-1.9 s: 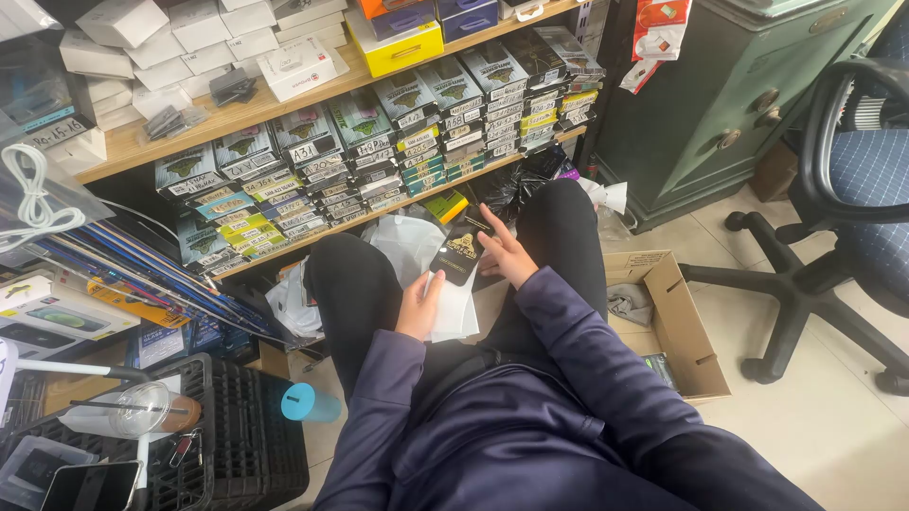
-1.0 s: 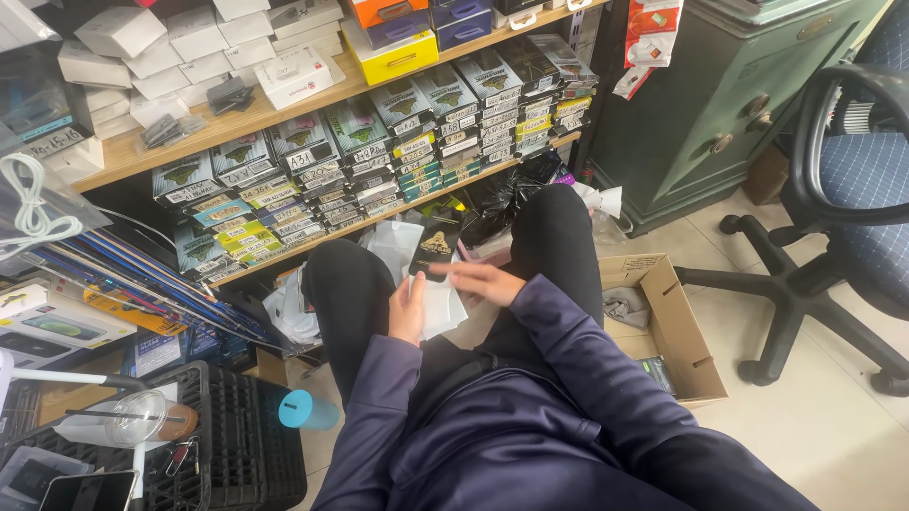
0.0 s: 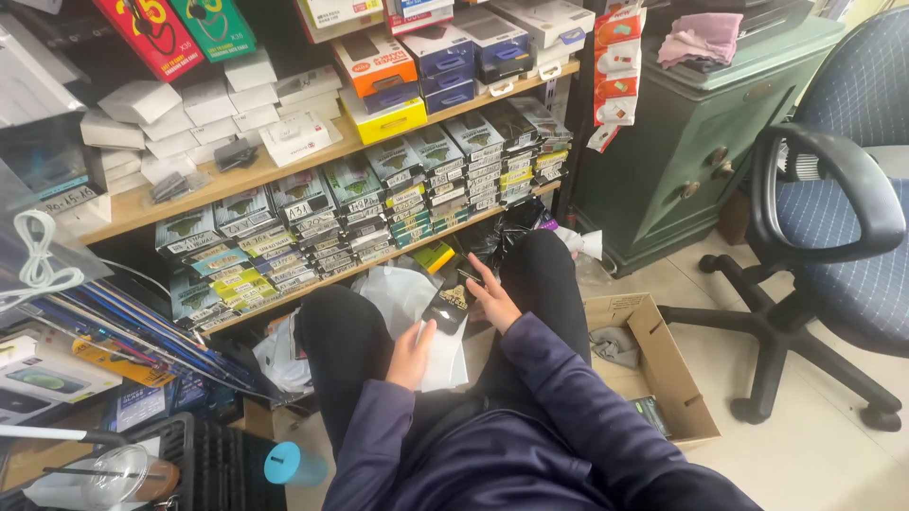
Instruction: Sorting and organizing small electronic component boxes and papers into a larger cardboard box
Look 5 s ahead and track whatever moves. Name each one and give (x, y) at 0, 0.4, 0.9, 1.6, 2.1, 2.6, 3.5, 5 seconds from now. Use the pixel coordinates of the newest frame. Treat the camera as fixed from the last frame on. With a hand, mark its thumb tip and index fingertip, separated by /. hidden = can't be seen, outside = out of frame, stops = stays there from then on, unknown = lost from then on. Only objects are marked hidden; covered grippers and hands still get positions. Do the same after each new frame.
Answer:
black screen protector with gold print: (453, 299) (442, 298) (450, 298) (451, 297) (447, 296) (436, 289) (443, 295) (441, 302)
right hand: (467, 280)/(471, 255) (441, 301)/(431, 291) (438, 311)/(423, 305) (463, 281)/(466, 255) (461, 283)/(459, 260) (444, 311)/(429, 314) (462, 282)/(456, 262) (442, 306)/(430, 296)

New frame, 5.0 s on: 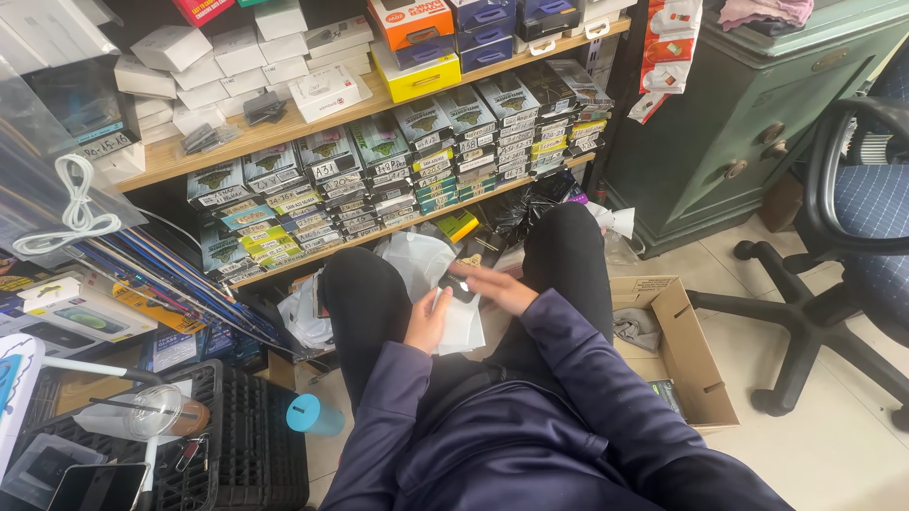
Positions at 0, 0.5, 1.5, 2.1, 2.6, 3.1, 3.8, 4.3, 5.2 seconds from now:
right hand: (464, 276)/(453, 265) (482, 261)/(480, 234) (466, 271)/(451, 272) (460, 281)/(442, 277) (459, 288)/(444, 271) (479, 261)/(479, 233) (457, 290)/(441, 279) (458, 283)/(443, 279) (469, 274)/(458, 292)

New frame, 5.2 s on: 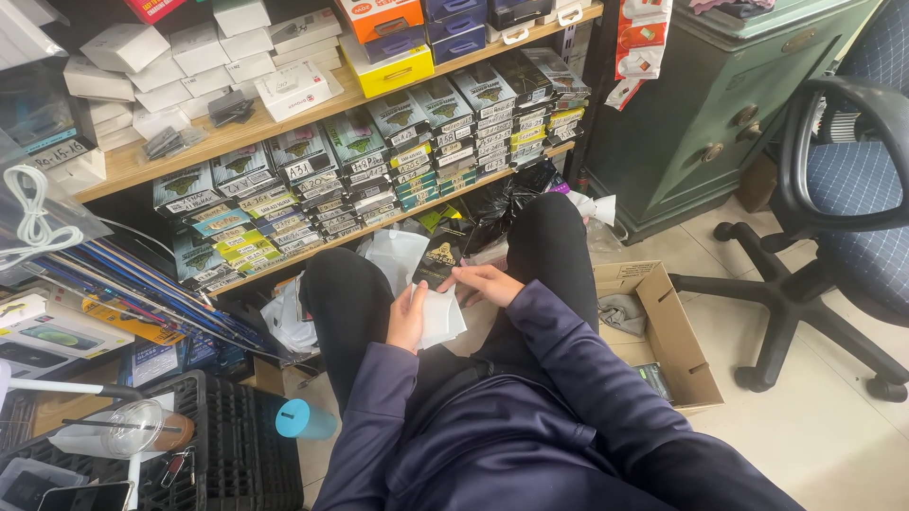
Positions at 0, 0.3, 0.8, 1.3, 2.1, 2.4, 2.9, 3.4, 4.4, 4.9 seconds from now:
black screen protector with gold print: (440, 257) (453, 261) (455, 263) (454, 261) (460, 266) (462, 263) (462, 244) (465, 253) hidden hidden
single white paper sleeve: hidden hidden hidden hidden hidden hidden (444, 317) (447, 323) (442, 319) (596, 243)
right hand: (454, 269)/(443, 287) (475, 244)/(470, 227) (446, 277)/(431, 277) (444, 286)/(429, 277) (463, 257)/(464, 257) (467, 250)/(470, 259) (475, 240)/(473, 249) (471, 251)/(470, 257) (447, 288)/(447, 282) (631, 236)/(633, 234)

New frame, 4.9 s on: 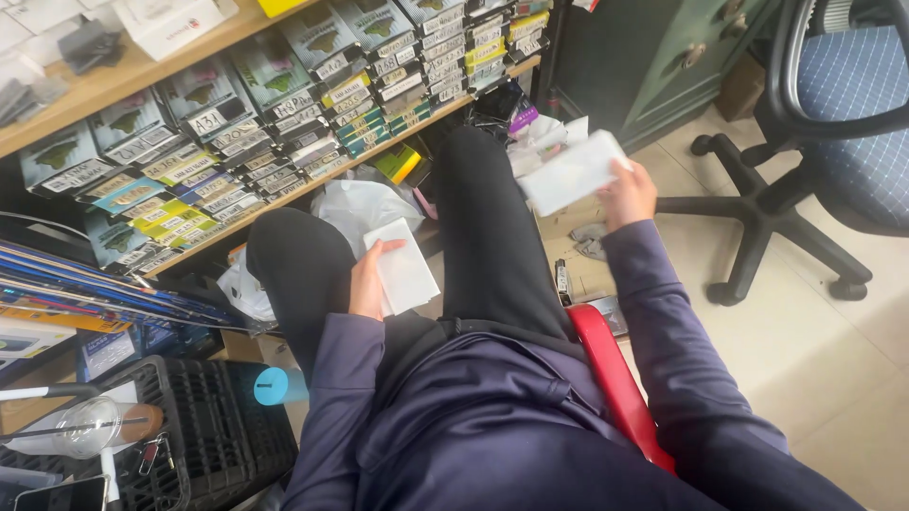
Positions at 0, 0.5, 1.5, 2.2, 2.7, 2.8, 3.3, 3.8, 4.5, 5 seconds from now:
single white paper sleeve: (574, 173) (589, 278) hidden hidden hidden hidden hidden hidden hidden hidden
left hand: (389, 244)/(412, 242) (389, 243)/(414, 245) (392, 261)/(403, 242) (420, 256)/(405, 232) (406, 249)/(401, 243) (403, 249)/(407, 247) (407, 250)/(403, 245) (405, 252)/(402, 245) (403, 252)/(403, 246) (417, 252)/(417, 268)
right hand: (611, 161)/(613, 159) (603, 274)/(607, 271) (526, 155)/(525, 152) (423, 230)/(422, 211) (434, 194)/(431, 204) (439, 194)/(432, 211) (435, 195)/(419, 209) (447, 189)/(431, 207) (441, 193)/(432, 206) (425, 215)/(424, 222)

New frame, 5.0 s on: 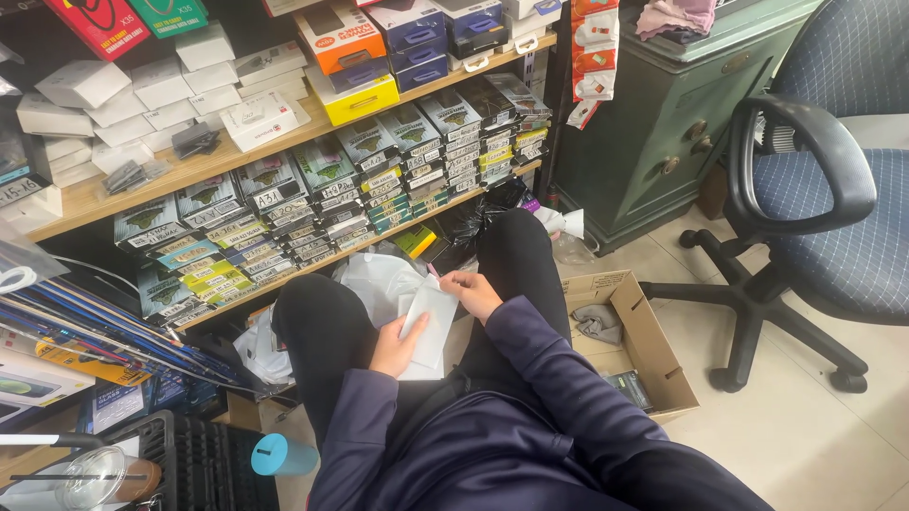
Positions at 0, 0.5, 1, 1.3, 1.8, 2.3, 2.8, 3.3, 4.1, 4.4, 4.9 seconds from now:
black screen protector with gold print: hidden (438, 266) (459, 247) (449, 261) (436, 281) (426, 288) (426, 281) (423, 282) (423, 281) (418, 278) (409, 273)
left hand: (430, 315)/(429, 330) (423, 307)/(425, 325) (420, 308)/(422, 320) (419, 306)/(423, 321) (431, 305)/(432, 327) (418, 304)/(421, 318) (415, 305)/(420, 318) (412, 305)/(418, 317) (414, 304)/(419, 316) (416, 299)/(424, 308) (403, 299)/(410, 306)
right hand: (438, 283)/(437, 289) (442, 268)/(440, 277) (483, 237)/(479, 247) (472, 245)/(465, 256) (450, 261)/(451, 231) (425, 288)/(409, 279) (416, 306)/(400, 299) (422, 298)/(406, 285) (422, 293)/(407, 290) (434, 278)/(424, 258) (421, 296)/(409, 302)

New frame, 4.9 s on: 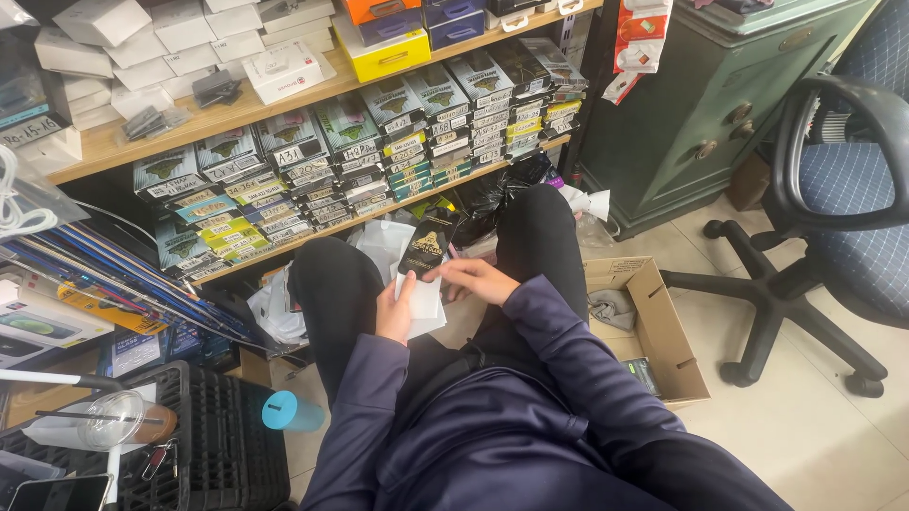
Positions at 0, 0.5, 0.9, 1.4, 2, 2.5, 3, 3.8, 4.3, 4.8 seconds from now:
black screen protector with gold print: (428, 244) (440, 263) (445, 260) (445, 256) (446, 256) (443, 259) (446, 256) (432, 251) (432, 250) (422, 246)
left hand: (420, 271)/(426, 279) (439, 275)/(444, 290) (444, 276)/(448, 292) (430, 276)/(436, 287) (432, 277)/(435, 290) (435, 275)/(438, 291) (440, 275)/(444, 293) (423, 275)/(428, 284) (432, 270)/(439, 280) (416, 270)/(423, 278)
right hand: (439, 269)/(426, 274) (442, 262)/(431, 242) (456, 247)/(448, 223) (433, 277)/(413, 270) (433, 275)/(415, 269) (442, 264)/(429, 248) (458, 246)/(463, 216) (436, 277)/(419, 267) (454, 249)/(447, 229) (438, 274)/(421, 278)

